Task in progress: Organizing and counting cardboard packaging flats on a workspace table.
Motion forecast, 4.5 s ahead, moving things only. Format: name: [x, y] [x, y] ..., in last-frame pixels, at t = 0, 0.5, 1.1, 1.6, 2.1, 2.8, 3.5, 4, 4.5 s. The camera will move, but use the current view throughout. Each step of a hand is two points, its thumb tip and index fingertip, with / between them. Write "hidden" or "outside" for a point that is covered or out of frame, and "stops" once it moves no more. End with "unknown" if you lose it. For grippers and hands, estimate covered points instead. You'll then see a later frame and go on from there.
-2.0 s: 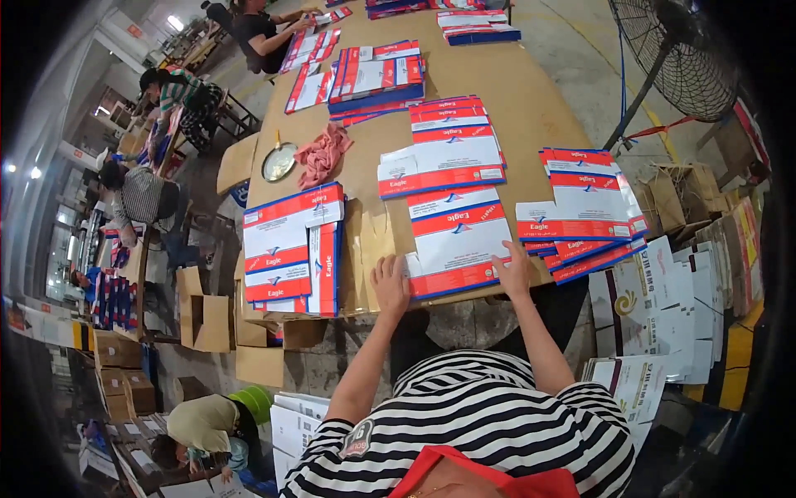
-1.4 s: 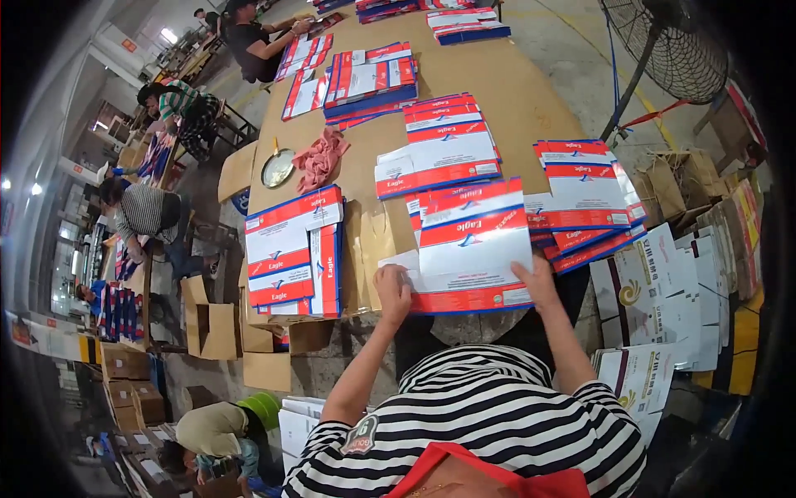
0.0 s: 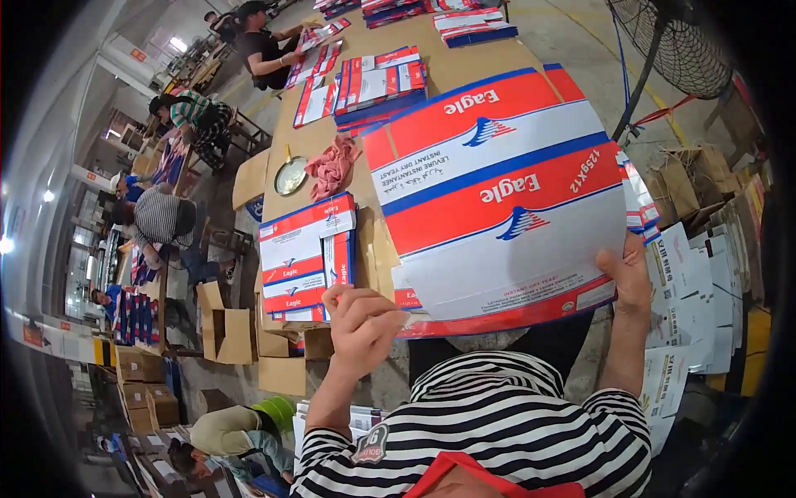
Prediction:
red, white and blue Eagle carton flat: [498, 202] [489, 210] [429, 193] [457, 151] [453, 146] stops
red, white and blue Eagle carton flat: [465, 261] [465, 261] [465, 261] [465, 261] [447, 258] [455, 261] [458, 286] [460, 268] [439, 242]
left hand: [399, 315]/[399, 314] [399, 314]/[401, 319] [394, 269]/[397, 263] [425, 275]/[416, 257] [430, 276]/[421, 258] [433, 275]/[428, 259] [440, 274]/[438, 253] [434, 275]/[432, 253] [407, 292]/[402, 271]
right hand: [600, 258]/[591, 232] [593, 228]/[582, 210] [512, 197]/[503, 198] [484, 158]/[484, 160] [522, 277]/[532, 257] [540, 256]/[541, 252] [543, 263]/[541, 256] [559, 247]/[561, 228] [537, 233]/[534, 218]

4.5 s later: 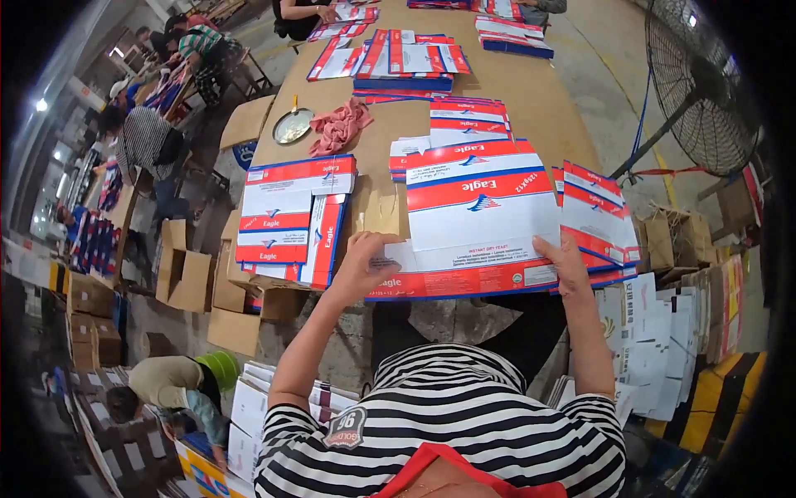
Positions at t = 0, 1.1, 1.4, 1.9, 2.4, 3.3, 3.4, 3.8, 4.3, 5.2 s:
red, white and blue Eagle carton flat: [480, 218] [485, 175] [469, 132] [468, 140] [468, 140] [468, 140] [468, 140] [468, 140] [468, 140] hidden
red, white and blue Eagle carton flat: hidden [465, 236] [465, 236] [465, 236] [477, 239] [502, 238] [489, 232] [482, 239] [485, 228] [476, 146]
left hand: [396, 267]/[397, 245] [390, 239]/[391, 233] [414, 261]/[406, 241] [419, 264]/[411, 242] [422, 255]/[417, 235] [435, 272]/[436, 246] [426, 269]/[426, 243] [409, 275]/[407, 259] [401, 274]/[402, 271] [418, 276]/[415, 256]
right hand: [534, 240]/[533, 226] [529, 207]/[530, 194] [508, 144]/[510, 141] [505, 215]/[515, 197] [529, 243]/[530, 236] [553, 254]/[550, 245] [548, 251]/[545, 241] [537, 252]/[534, 240] [542, 246]/[538, 233] [540, 185]/[555, 177]

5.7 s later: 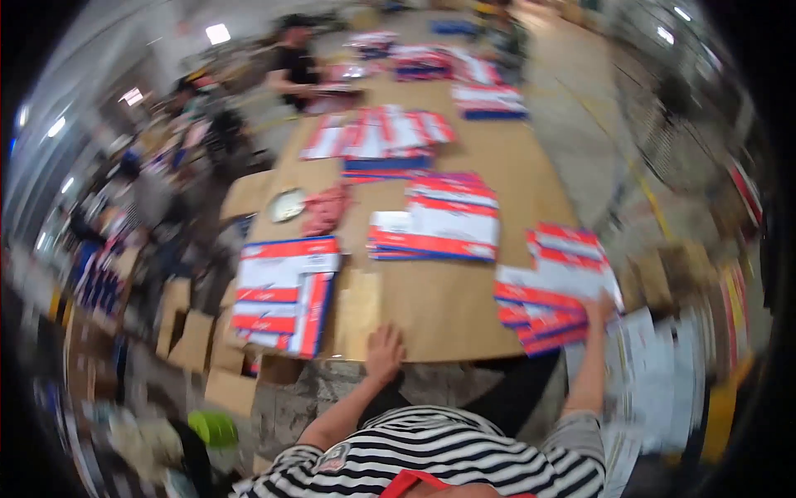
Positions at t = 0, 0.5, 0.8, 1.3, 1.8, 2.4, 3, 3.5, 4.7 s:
red, white and blue Eagle carton flat: [567, 268] [580, 269] [577, 276] [485, 284] [467, 279] [466, 266] [463, 270] [463, 271] [449, 291]
left hand: [404, 346]/[398, 328] [416, 347]/[407, 327] [421, 334]/[410, 313] [414, 345]/[410, 320] [389, 361]/[382, 346] [385, 366]/[377, 361] [378, 365]/[376, 364] [378, 357]/[375, 355] [384, 354]/[381, 337]
right hand: [579, 300]/[604, 289] [600, 297]/[610, 295] [616, 292]/[621, 278] [565, 312]/[568, 299] [558, 322]/[561, 310] [569, 338]/[573, 317] [569, 338]/[572, 313] [564, 338]/[566, 322] [551, 312]/[551, 296]

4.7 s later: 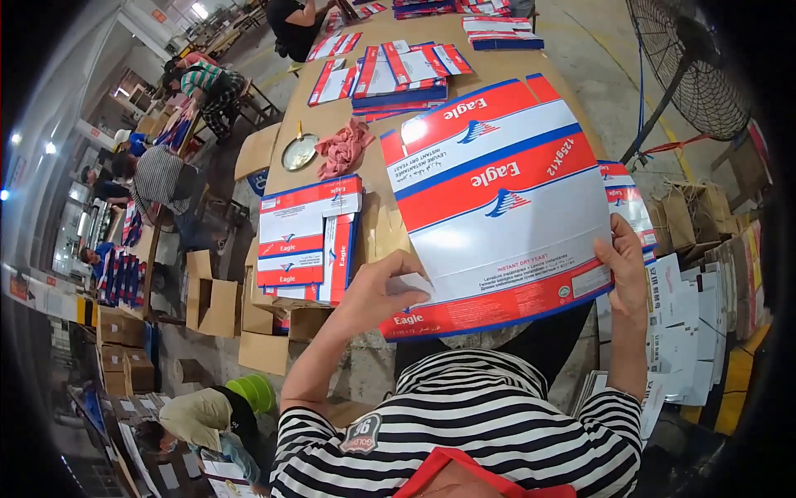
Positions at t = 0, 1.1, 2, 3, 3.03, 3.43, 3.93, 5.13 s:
red, white and blue Eagle carton flat: [500, 209] [492, 248] [481, 157] hidden hidden hidden hidden hidden
bundle of Eagle carton flats: hidden hidden hidden [480, 170] [478, 160] [482, 181] [477, 171] [287, 181]
left hand: [422, 292]/[417, 274] [444, 296]/[439, 293] [415, 285]/[404, 269] [416, 200]/[403, 194] [413, 196]/[399, 193] [409, 221]/[389, 200] [404, 213]/[399, 207] [257, 206]/[256, 209]
right hand: [597, 240]/[595, 222] [543, 294]/[544, 271] [488, 184]/[486, 189] [516, 173]/[521, 169] [518, 167]/[522, 161] [515, 201]/[516, 188] [520, 210]/[522, 202] [462, 83]/[464, 88]

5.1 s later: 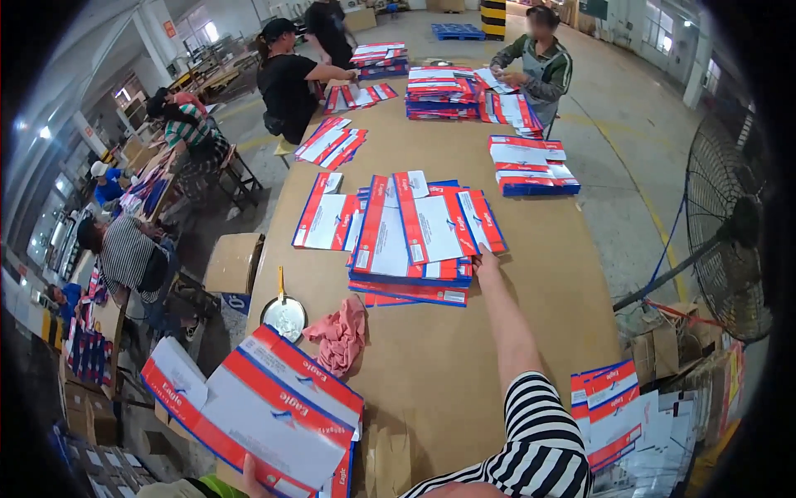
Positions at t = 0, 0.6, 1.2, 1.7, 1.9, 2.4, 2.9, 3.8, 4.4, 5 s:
bundle of Eagle carton flats: [274, 411] [296, 392] [330, 332] [399, 220] [393, 226] [403, 231] [405, 230] [395, 229] [409, 225] [402, 229]
red, white and blue Eagle carton flat: [450, 223] [405, 231] [405, 239] hidden hidden hidden hidden hidden hidden hidden
left hand: [248, 455]/[243, 439] [258, 447]/[266, 429] [264, 360]/[268, 342] [353, 217]/[355, 216] [362, 231]/[360, 226] [369, 232]/[354, 207] [361, 236]/[349, 208] [362, 234]/[347, 211] [362, 241]/[345, 222] [419, 376]/[404, 353]
right hand: [477, 239]/[477, 244] [430, 255]/[435, 253] [418, 267]/[419, 269] [436, 271]/[431, 268] [433, 273]/[431, 271] [449, 290]/[446, 289] [430, 270]/[449, 247] [428, 266]/[443, 243] [425, 263]/[444, 240] [420, 264]/[440, 239]

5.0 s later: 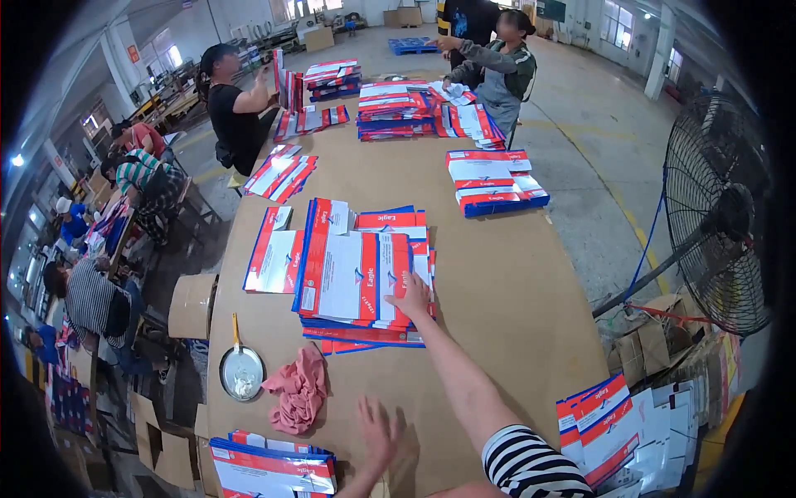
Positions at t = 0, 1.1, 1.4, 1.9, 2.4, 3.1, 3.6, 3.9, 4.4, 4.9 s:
left hand: [394, 420]/[375, 399] [409, 449]/[398, 430] [410, 448]/[399, 429] [411, 448]/[401, 428] [411, 449]/[400, 429] [408, 451]/[395, 432] unknown
right hand: [386, 299]/[406, 271] [389, 282]/[419, 262] [394, 277]/[422, 257] [397, 274]/[424, 255] [396, 274]/[422, 254] [381, 279]/[404, 254] [390, 276]/[414, 252] [397, 274]/[421, 251] [404, 267]/[420, 245] [420, 365]/[421, 334]

